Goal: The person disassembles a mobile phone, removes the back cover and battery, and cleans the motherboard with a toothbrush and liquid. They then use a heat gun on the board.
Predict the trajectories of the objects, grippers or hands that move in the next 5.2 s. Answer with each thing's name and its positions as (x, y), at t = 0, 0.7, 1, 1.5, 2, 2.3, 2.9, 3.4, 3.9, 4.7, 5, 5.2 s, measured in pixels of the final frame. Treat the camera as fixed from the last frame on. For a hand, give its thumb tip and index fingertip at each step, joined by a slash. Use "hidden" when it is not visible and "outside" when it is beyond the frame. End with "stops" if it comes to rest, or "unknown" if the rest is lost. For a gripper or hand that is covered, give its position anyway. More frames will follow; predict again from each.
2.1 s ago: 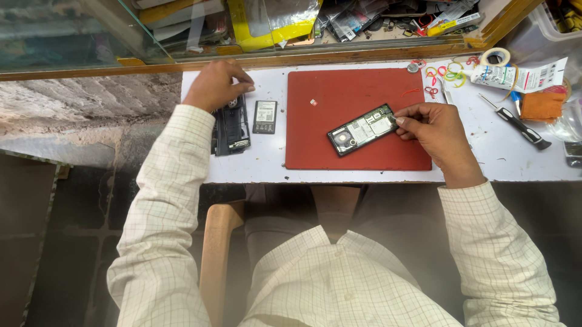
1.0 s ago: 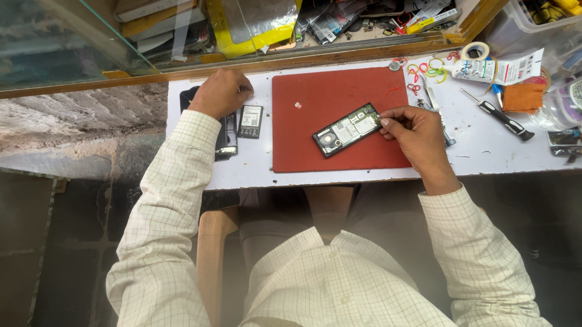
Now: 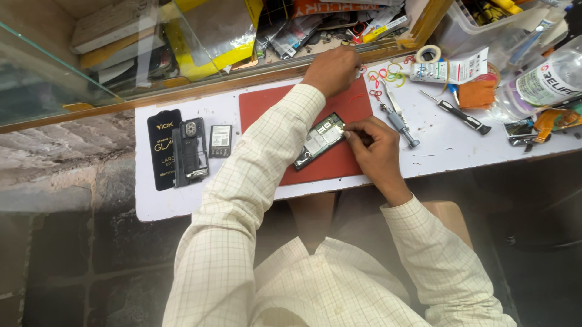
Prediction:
tiny white SIM card: (256, 127) (256, 127) (258, 128) (262, 128) (266, 129) (245, 130) (186, 145) (195, 149) (189, 150) (217, 139) (219, 138) hidden
left hand: (358, 67)/(359, 66) (278, 85)/(280, 87) (336, 78)/(341, 78) (293, 84)/(299, 83) (245, 138)/(242, 136) (222, 143)/(214, 140) (159, 155)/(154, 157) (164, 161)/(157, 162) (162, 164)/(156, 162) (187, 151)/(184, 152) (188, 150)/(184, 149) (202, 154)/(192, 148)
right hand: (345, 133)/(345, 128) (325, 150)/(324, 146) (333, 142)/(333, 138) (332, 146)/(331, 141) (323, 148)/(322, 143) (322, 150)/(321, 146) (317, 152)/(317, 148) (315, 152)/(315, 148) (315, 154)/(315, 149) stops

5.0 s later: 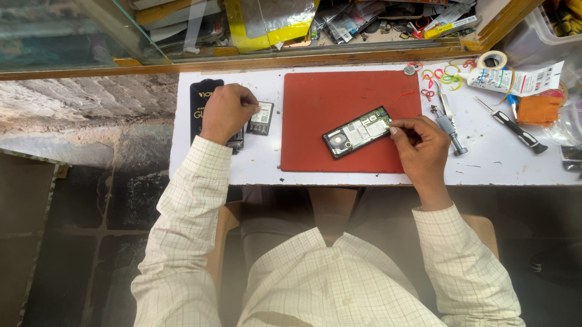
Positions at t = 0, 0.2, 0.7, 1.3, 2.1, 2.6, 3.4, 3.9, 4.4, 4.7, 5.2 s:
phone circuit board with screen: (358, 132) (358, 132) (355, 130) (341, 108) (337, 114) (344, 106) (348, 105) (348, 106) (338, 106) (333, 109) (331, 103)
black phone front housing: (358, 132) (358, 132) (355, 130) (341, 108) (337, 114) (344, 106) (348, 105) (348, 106) (338, 106) (333, 109) (331, 103)
left hand: (256, 106)/(252, 105) (274, 111)/(263, 104) (336, 157)/(328, 123) (316, 110)/(315, 84) (314, 112)/(319, 98) (324, 103)/(329, 92) (330, 100)/(332, 83) (331, 99)/(335, 83) (319, 97)/(322, 86) (323, 98)/(318, 88) (319, 98)/(312, 82)
right hand: (392, 129)/(393, 125) (392, 128)/(394, 123) (425, 127)/(426, 123) (424, 137)/(427, 131) outside (385, 159)/(386, 151) (365, 136)/(362, 127) (366, 135)/(363, 127) (401, 131)/(403, 122) (448, 140)/(452, 132) (510, 133)/(516, 125)

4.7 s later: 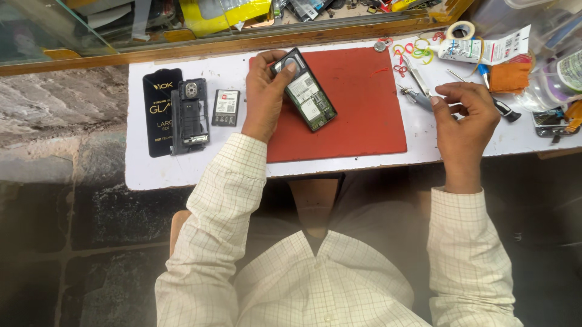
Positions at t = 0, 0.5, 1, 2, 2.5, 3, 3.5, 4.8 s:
phone circuit board with screen: (305, 90) (306, 84) (305, 85) (306, 85) (307, 105) (301, 98) (297, 94) (293, 95)
black phone front housing: (305, 90) (306, 84) (305, 85) (306, 85) (307, 105) (301, 98) (297, 94) (293, 95)
small thin metal blade: hidden hidden hidden hidden (408, 90) (332, 81) (327, 78) (290, 80)
left hand: (291, 65)/(284, 55) (288, 67)/(278, 49) (285, 68)/(281, 50) (287, 73)/(273, 65) (287, 98)/(284, 85) (290, 111)/(273, 70) stops
right hand: (435, 101)/(439, 92) (500, 87)/(507, 77) (432, 104)/(435, 90) (435, 89)/(439, 92) (421, 99)/(421, 92) (339, 81)/(338, 76) (331, 77)/(332, 73) (295, 80)/(294, 74)

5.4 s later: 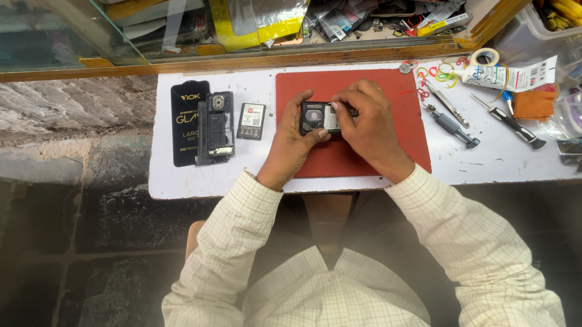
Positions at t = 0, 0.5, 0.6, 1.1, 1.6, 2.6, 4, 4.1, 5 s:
phone circuit board with screen: (332, 118) (343, 122) (341, 121) (336, 116) (339, 123) (345, 133) (323, 130) (322, 130) (345, 136)
black phone front housing: (332, 118) (344, 122) (342, 121) (337, 117) (340, 124) (346, 134) (323, 131) (322, 131) (347, 124)
small thin metal blade: (331, 104) (337, 105) (337, 104) (353, 118) (357, 135) (371, 117) hidden hidden hidden
left hand: (325, 133)/(312, 91) (329, 139)/(320, 90) (328, 138)/(319, 90) (319, 120)/(306, 91) (338, 126)/(337, 92) (347, 154)/(352, 114) (330, 147)/(320, 112) (330, 146)/(320, 112) (334, 149)/(320, 121)
right hand: (337, 103)/(337, 100) (342, 103)/(338, 100) (342, 103)/(338, 99) (362, 119)/(355, 115) (370, 139)/(366, 134) (379, 123)/(378, 117) (332, 120)/(332, 116) (332, 119)/(331, 116) (367, 101)/(369, 97)

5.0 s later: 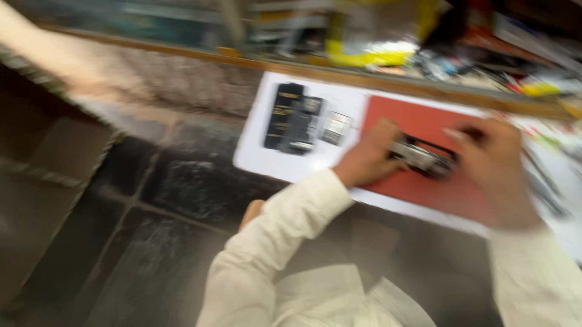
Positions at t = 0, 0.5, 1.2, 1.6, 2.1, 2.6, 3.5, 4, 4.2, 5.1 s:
phone circuit board with screen: (420, 158) (434, 138) (453, 149) (450, 147) (457, 148) (461, 146) (459, 144) (470, 137) (466, 133) (440, 123)
black phone front housing: (426, 147) (432, 123) (450, 134) (442, 117) (374, 107) (296, 111) stops
left hand: (405, 168)/(401, 139) (424, 151)/(411, 128) (420, 163)/(432, 146) (426, 166)/(433, 125) (380, 135)/(366, 105) (309, 123)/(288, 115) (341, 140)/(337, 133) (430, 145)/(425, 126) (424, 129)/(423, 115) (440, 109)/(443, 81)
right hand: (449, 134)/(451, 131) (417, 120)/(410, 115) (464, 145)/(442, 145) (468, 148)/(453, 137) (475, 151)/(464, 141) (481, 150)/(463, 132) (477, 145)/(464, 137) (475, 147)/(472, 136) (472, 147)/(464, 135) (435, 159)/(432, 142)

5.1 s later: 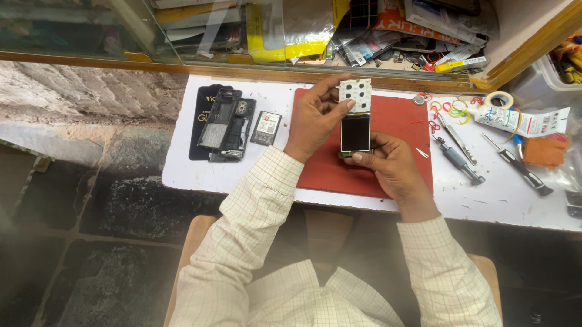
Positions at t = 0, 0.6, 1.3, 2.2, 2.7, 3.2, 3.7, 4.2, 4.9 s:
phone circuit board with screen: (356, 118) (347, 122) (343, 124) (339, 124) (335, 122) (320, 124) (312, 123) (311, 122) (336, 123)
left hand: (352, 104)/(351, 74) (349, 108)/(348, 80) (345, 110)/(344, 83) (340, 105)/(338, 98) (332, 99)/(334, 92) (314, 92)/(326, 94) (311, 90)/(328, 93) (315, 91)/(327, 94) (331, 99)/(332, 97)
right hand: (356, 155)/(353, 138) (361, 142)/(360, 123) (358, 103)/(360, 85) (421, 152)/(427, 155) (419, 153)/(423, 155) (411, 151)/(416, 151) (330, 141)/(315, 116) (329, 141)/(313, 115) (415, 153)/(425, 152)

